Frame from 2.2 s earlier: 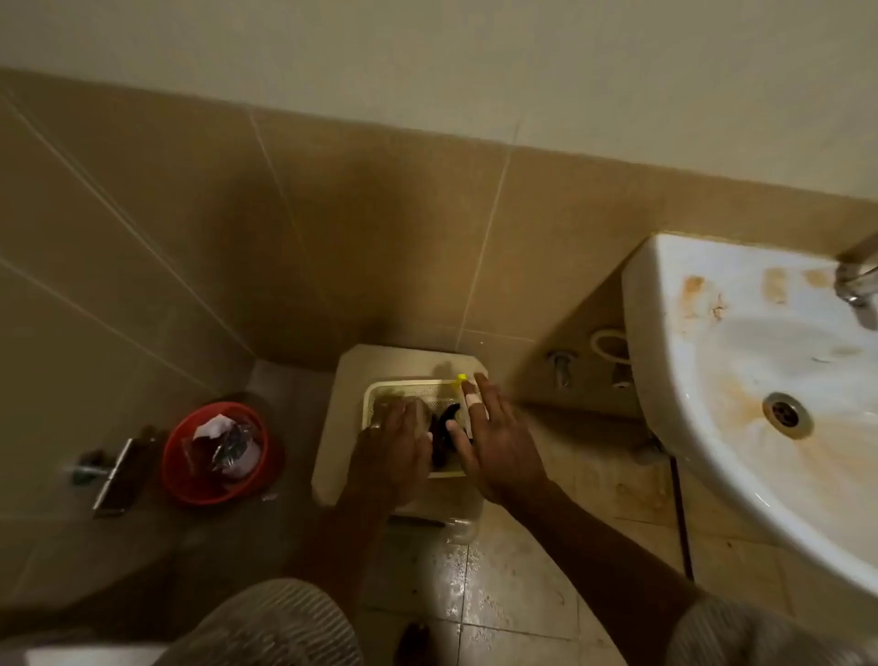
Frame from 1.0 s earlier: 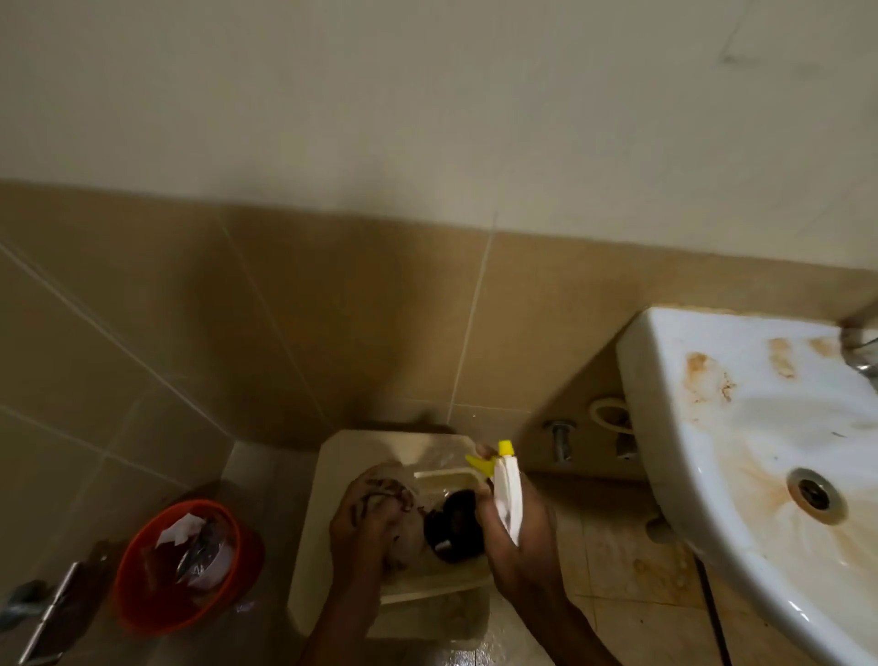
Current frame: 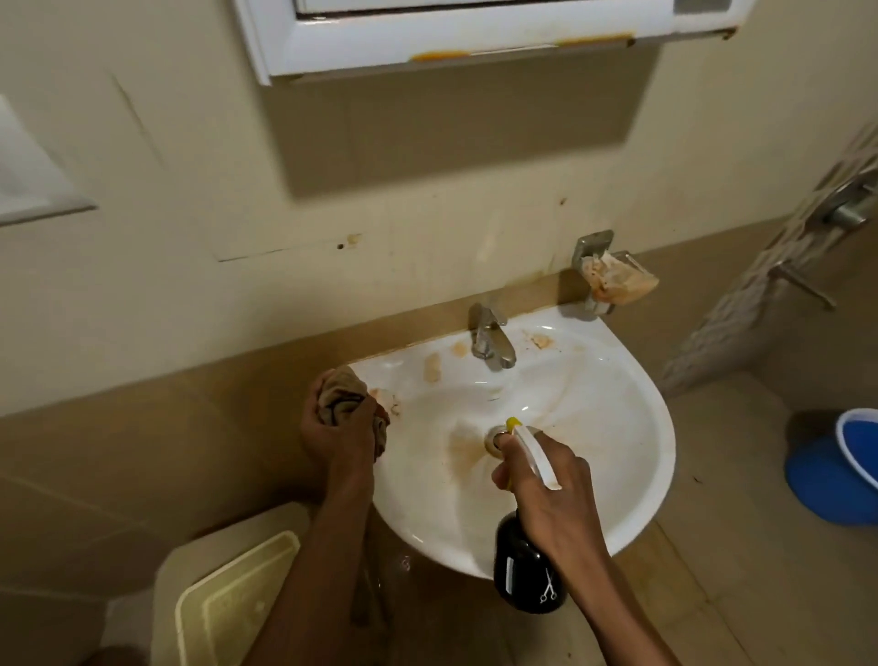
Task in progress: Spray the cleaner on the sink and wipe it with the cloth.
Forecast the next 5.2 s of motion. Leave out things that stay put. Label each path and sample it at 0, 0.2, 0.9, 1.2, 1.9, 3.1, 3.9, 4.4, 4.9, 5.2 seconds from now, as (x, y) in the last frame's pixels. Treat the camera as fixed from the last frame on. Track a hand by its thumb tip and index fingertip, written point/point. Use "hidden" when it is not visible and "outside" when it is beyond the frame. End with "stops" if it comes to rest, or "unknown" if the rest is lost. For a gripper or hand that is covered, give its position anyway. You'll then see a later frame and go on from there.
beige patterned cloth: (351, 408) (354, 405) (357, 382) (354, 390) (399, 385) (429, 386) (441, 402) (418, 406) (415, 409) (411, 420)
black spray bottle with white and yellow trigger: (530, 533) (552, 519) (546, 525) (548, 584) (555, 621) (653, 554) (676, 621) (642, 569) (641, 570) (608, 428)
left hand: (374, 398)/(337, 374) (378, 398)/(343, 377) (368, 396)/(359, 361) (361, 397)/(352, 375) (413, 400)/(409, 374) (435, 414)/(440, 374) (442, 427)/(449, 385) (419, 430)/(426, 390) (417, 436)/(423, 396) (413, 446)/(422, 404)
right hand: (512, 435)/(495, 454) (519, 425)/(507, 449) (520, 440)/(507, 460) (501, 486)/(492, 509) (516, 517)/(510, 550) (652, 459)/(635, 473) (674, 512)/(655, 534) (642, 475)/(622, 483) (624, 466)/(607, 481) (590, 364)/(589, 370)

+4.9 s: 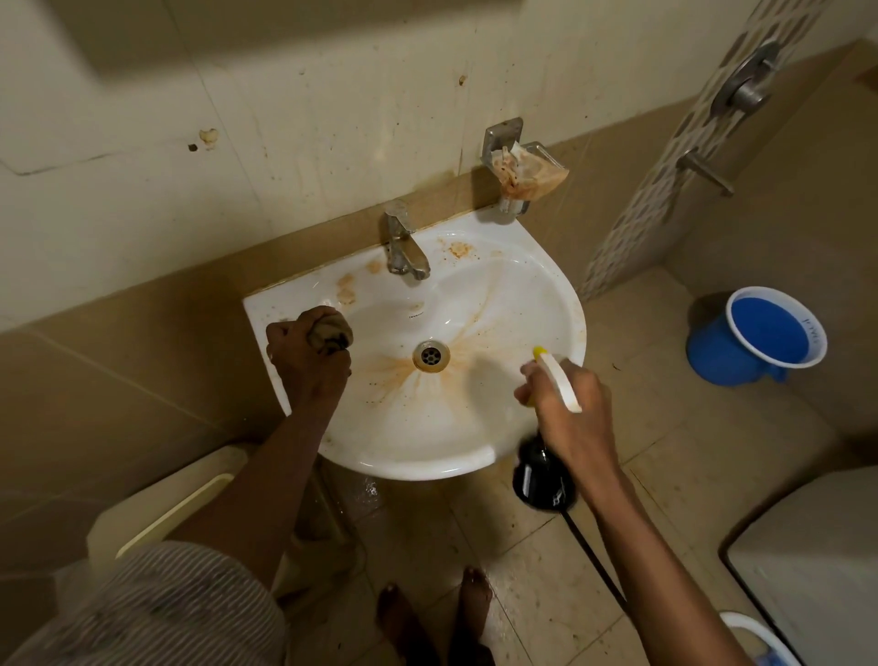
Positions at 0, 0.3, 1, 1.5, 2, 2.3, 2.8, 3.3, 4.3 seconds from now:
beige patterned cloth: (327, 334) (324, 346) (317, 352) (318, 355) (319, 356) (324, 358) (326, 359) (317, 313) (372, 288)
black spray bottle with white and yellow trigger: (546, 448) (519, 326) (599, 365) (616, 460) (499, 535) (516, 500) (559, 426) (556, 371) (515, 362)
left hand: (334, 361)/(335, 320) (331, 372)/(332, 327) (325, 377)/(319, 338) (328, 379)/(327, 336) (327, 381)/(323, 340) (337, 380)/(329, 338) (333, 382)/(336, 339) (325, 338)/(321, 297) (376, 298)/(383, 277)
right hand: (530, 359)/(515, 375) (499, 264)/(500, 271) (580, 306)/(576, 321) (567, 390)/(569, 387) (429, 463)/(436, 489) (451, 425)/(460, 417) (523, 351)/(529, 357) (526, 302)/(514, 315) (493, 295)/(475, 300)

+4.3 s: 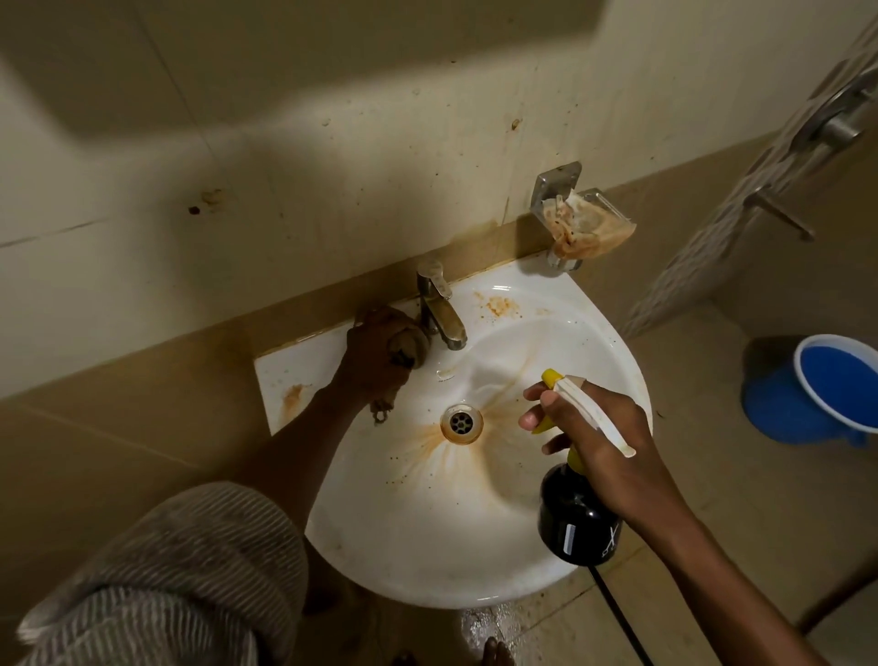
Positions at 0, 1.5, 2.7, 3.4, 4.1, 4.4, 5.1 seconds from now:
beige patterned cloth: (398, 353) (383, 350) (397, 345) (317, 374) (300, 457) (327, 529) (317, 415)
black spray bottle with white and yellow trigger: (578, 486) (545, 477) (552, 488) (501, 494) (449, 514) (445, 513) (450, 498)
left hand: (402, 365)/(412, 339) (384, 363)/(398, 336) (403, 358)/(412, 330) (315, 382)/(317, 350) (316, 462)/(303, 432) (336, 526)/(326, 498) (333, 427)/(328, 398)
right hand: (549, 390)/(526, 397) (517, 392)/(492, 397) (516, 401)/(493, 413) (464, 418)/(444, 430) (407, 434)/(385, 448) (400, 428)/(378, 440) (410, 419)/(392, 432)

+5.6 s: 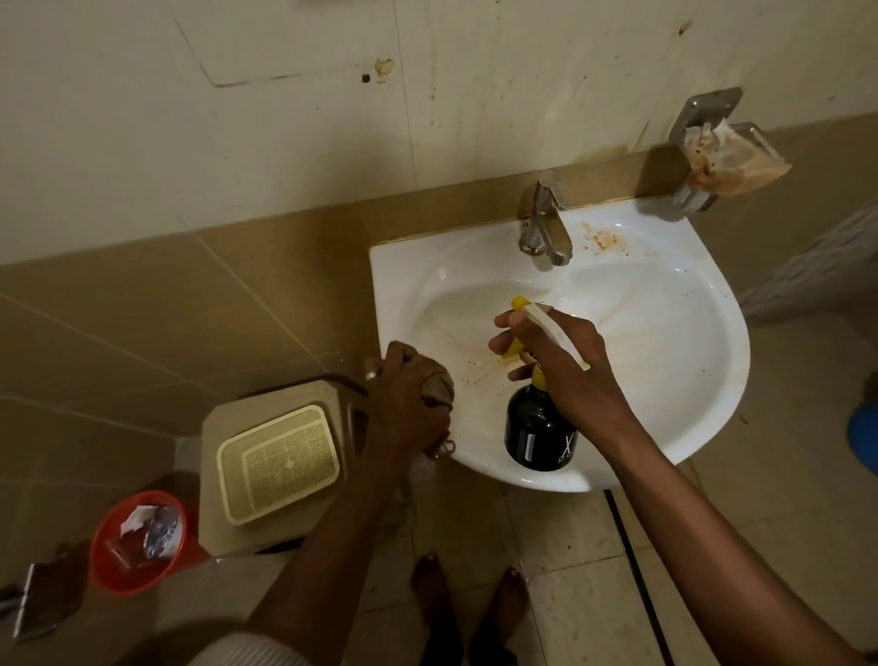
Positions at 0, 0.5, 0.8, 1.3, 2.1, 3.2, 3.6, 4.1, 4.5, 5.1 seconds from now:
beige patterned cloth: (435, 400) (467, 409) (444, 374) (467, 420) (458, 359) (541, 419) (488, 369) (540, 432) (594, 449) (502, 463)
black spray bottle with white and yellow trigger: (540, 400) (582, 398) (588, 404) (614, 403) (634, 408) (668, 420) (665, 425) (698, 419) (734, 428) (692, 412)
left hand: (442, 412)/(441, 385) (469, 406)/(468, 385) (441, 373)/(461, 343) (472, 407)/(465, 382) (456, 365)/(469, 335) (554, 411)/(565, 404) (487, 383)/(476, 354) (555, 431)/(534, 411) (609, 490)/(597, 440) (502, 490)/(511, 452)
right hand: (521, 316)/(499, 326) (572, 308)/(544, 316) (579, 319)/(554, 324) (608, 313)/(580, 318) (629, 322)/(602, 325) (675, 325)/(642, 329) (670, 337)/(643, 339) (720, 325)/(682, 327) (765, 328)/(725, 329) (718, 309)/(676, 314)

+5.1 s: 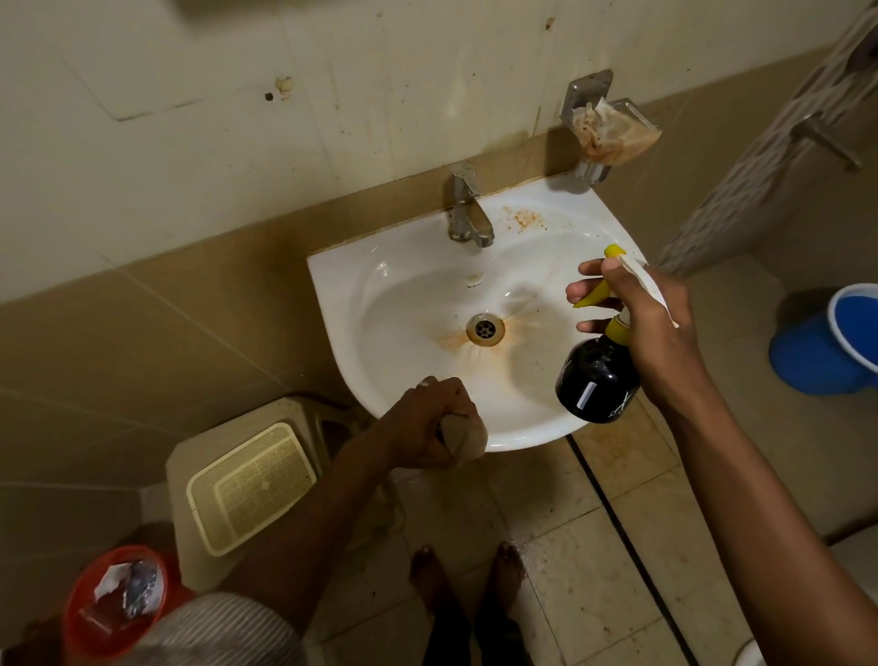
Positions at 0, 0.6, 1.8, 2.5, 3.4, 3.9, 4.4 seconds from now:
beige patterned cloth: (461, 434) (384, 399) (444, 350) (540, 391) (485, 336) (544, 387) (572, 417)
black spray bottle with white and yellow trigger: (605, 352) (590, 346) (632, 326) (655, 318) (626, 323) (650, 340) (685, 354)
left hand: (464, 457)/(468, 422) (409, 414)/(393, 384) (453, 364)/(427, 337) (562, 401)/(548, 385) (482, 353)/(478, 326) (552, 395)/(551, 379) (578, 448)/(589, 408)
right hand: (609, 260)/(580, 271) (595, 257)/(566, 267) (645, 239)/(613, 249) (677, 229)/(640, 241) (643, 239)/(611, 250) (673, 252)/(636, 260) (719, 263)/(675, 271)

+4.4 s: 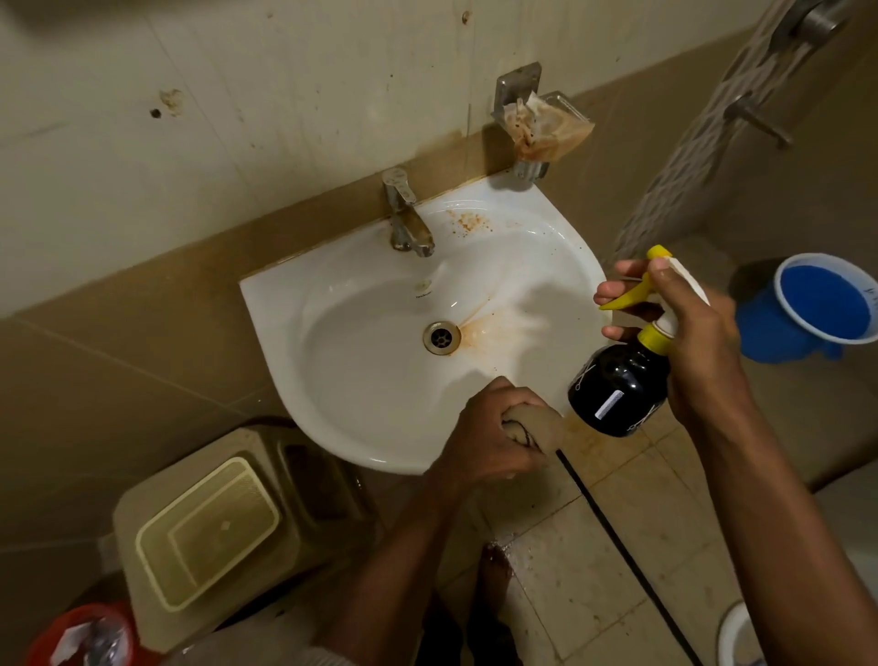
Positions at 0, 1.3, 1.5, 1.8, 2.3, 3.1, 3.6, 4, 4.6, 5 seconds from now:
beige patterned cloth: (530, 428) (412, 358) (455, 345) (479, 334) (548, 371) (477, 315) (570, 337) (499, 354) (583, 381) (543, 459)
black spray bottle with white and yellow trigger: (632, 358) (605, 363) (589, 372) (591, 361) (646, 343) (622, 405) (666, 386) (671, 416) (693, 423) (714, 428)
left hand: (538, 461)/(547, 417) (432, 371)/(410, 356) (468, 362)/(448, 343) (504, 352)/(478, 335) (562, 378)/(555, 355) (498, 324)/(475, 317) (587, 339)/(578, 315) (513, 364)/(519, 356) (597, 404)/(596, 367) (543, 471)/(536, 446)
right hand: (657, 262)/(616, 273) (613, 273)/(580, 284) (588, 290)/(560, 301) (593, 281)/(566, 293) (659, 253)/(622, 266) (587, 316)/(574, 336) (642, 299)/(621, 320) (643, 324)/(619, 337) (682, 324)/(651, 335) (697, 321)/(665, 338)

